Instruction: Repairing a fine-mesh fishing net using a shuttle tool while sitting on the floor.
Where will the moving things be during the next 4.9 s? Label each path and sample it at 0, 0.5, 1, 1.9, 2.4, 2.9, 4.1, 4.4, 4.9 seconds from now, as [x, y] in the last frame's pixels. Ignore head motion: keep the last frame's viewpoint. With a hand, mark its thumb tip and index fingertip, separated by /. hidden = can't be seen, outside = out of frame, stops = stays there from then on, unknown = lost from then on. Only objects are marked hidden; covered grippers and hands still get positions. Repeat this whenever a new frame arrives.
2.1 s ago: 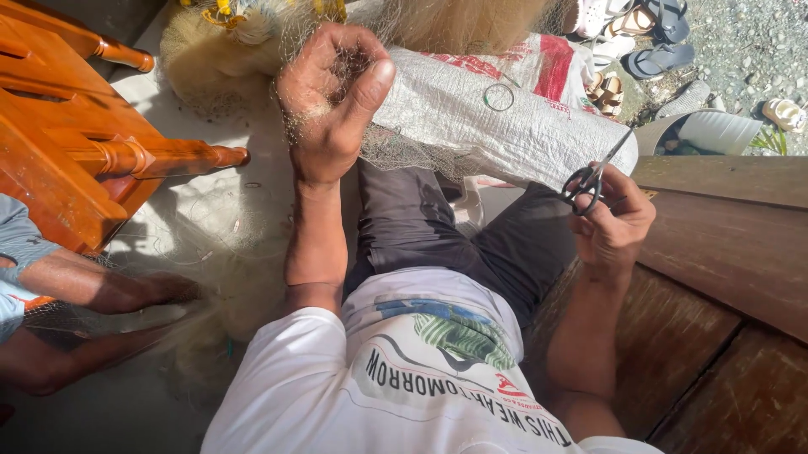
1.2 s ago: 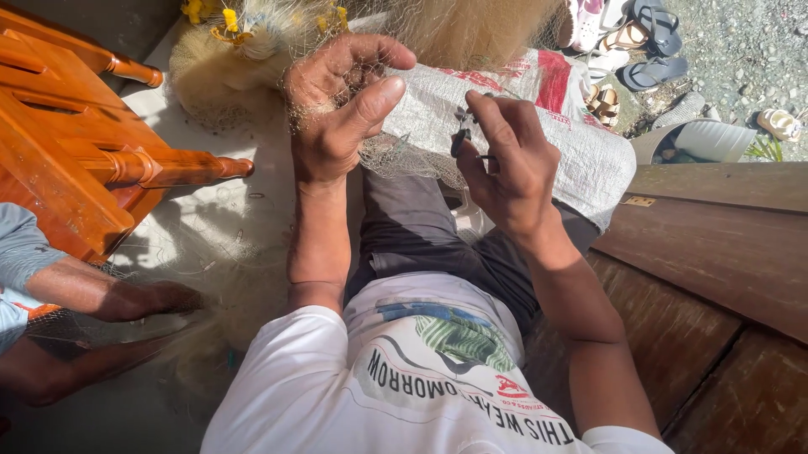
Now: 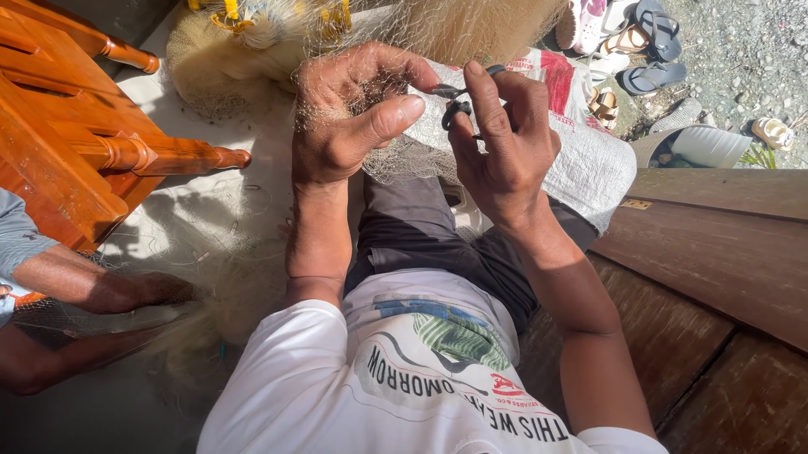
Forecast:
black-handled scissors: [460, 96] [565, 138] [558, 180] [534, 174] stops
dark netting shuttle: hidden hidden hidden [595, 189] [573, 157] [509, 64] [521, 107] [546, 145] [499, 138]
fine-mesh fishing net: [369, 91] [343, 69] [352, 80] [358, 76] [341, 84] [342, 98] [345, 105] stops
left hand: [409, 108]/[426, 82] [378, 76]/[380, 50] [386, 88]/[390, 69] [394, 64]/[394, 51] [375, 64]/[386, 59] [380, 104]/[386, 90] [398, 104]/[389, 92] [398, 105]/[395, 98] [398, 110]/[395, 102]
right hand: [452, 103]/[470, 70] [554, 147]/[585, 116] [557, 183]/[569, 173] [582, 173]/[592, 158] [673, 118]/[693, 94] [485, 74]/[477, 50] [497, 108]/[488, 79] [523, 144]/[511, 110] [477, 124]/[474, 118]

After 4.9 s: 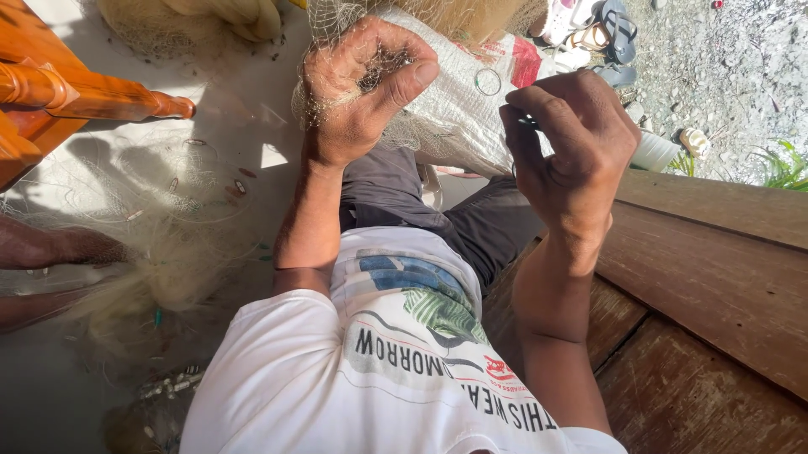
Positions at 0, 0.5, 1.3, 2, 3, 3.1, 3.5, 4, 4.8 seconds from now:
dark netting shuttle: [530, 122] [568, 117] [582, 94] [440, 71] [432, 125] [427, 111] [464, 124] [472, 143] [482, 167]
fine-mesh fishing net: [375, 63] [374, 70] [371, 69] [362, 79] [369, 72] [366, 76] stops
left hand: [428, 75]/[427, 65] [425, 81]/[424, 67] [418, 79]/[422, 66] [415, 88]/[413, 74] [406, 87]/[414, 78] [410, 87]/[417, 78] [420, 86]/[420, 80] [402, 75]/[404, 65] [413, 80]/[414, 72]
right hand: [506, 104]/[509, 97] [534, 90]/[541, 97] [555, 113]/[562, 46] [435, 80]/[428, 51] [434, 143]/[433, 119] [434, 126]/[432, 102] [461, 138]/[496, 93] [546, 202]/[557, 161] [460, 163]/[457, 146]

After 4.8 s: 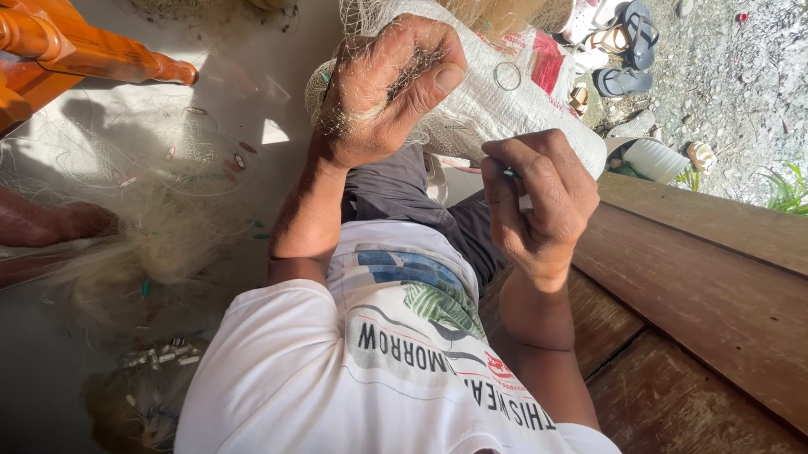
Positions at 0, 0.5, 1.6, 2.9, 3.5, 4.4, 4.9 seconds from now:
dark netting shuttle: [510, 172] [487, 198] [517, 91] [467, 78] [586, 113] [445, 94] [538, 93]
fine-mesh fishing net: [399, 71] [386, 89] [391, 84] [387, 85] [375, 70] stops
left hand: [452, 75]/[454, 66] [451, 92]/[451, 78] [445, 90]/[446, 77] [449, 92]/[447, 71] [434, 75]/[438, 65] [424, 80]/[437, 62] [434, 73]/[442, 55]
right hand: [486, 165]/[488, 148] [465, 196]/[457, 179] [520, 107]/[525, 81] [473, 100]/[484, 56] [610, 140]/[628, 112] [453, 105]/[449, 80] [540, 107]/[526, 84]

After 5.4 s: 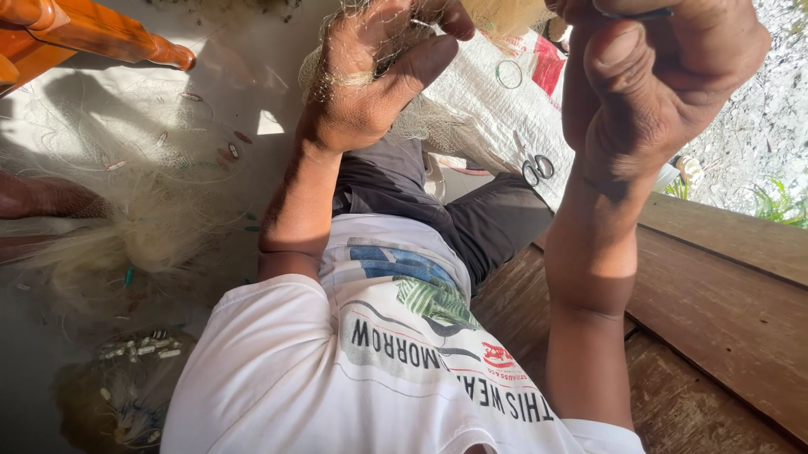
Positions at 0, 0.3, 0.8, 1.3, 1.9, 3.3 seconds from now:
dark netting shuttle: [570, 105] [572, 121] [576, 147] [572, 145] hidden hidden
fine-mesh fishing net: [389, 45] [383, 41] [383, 44] [389, 47] [388, 35] [380, 29]
left hand: [450, 51]/[462, 20] [453, 37]/[457, 11] [446, 41]/[452, 21] [452, 48]/[456, 25] [441, 37]/[454, 31] [447, 31]/[446, 8]

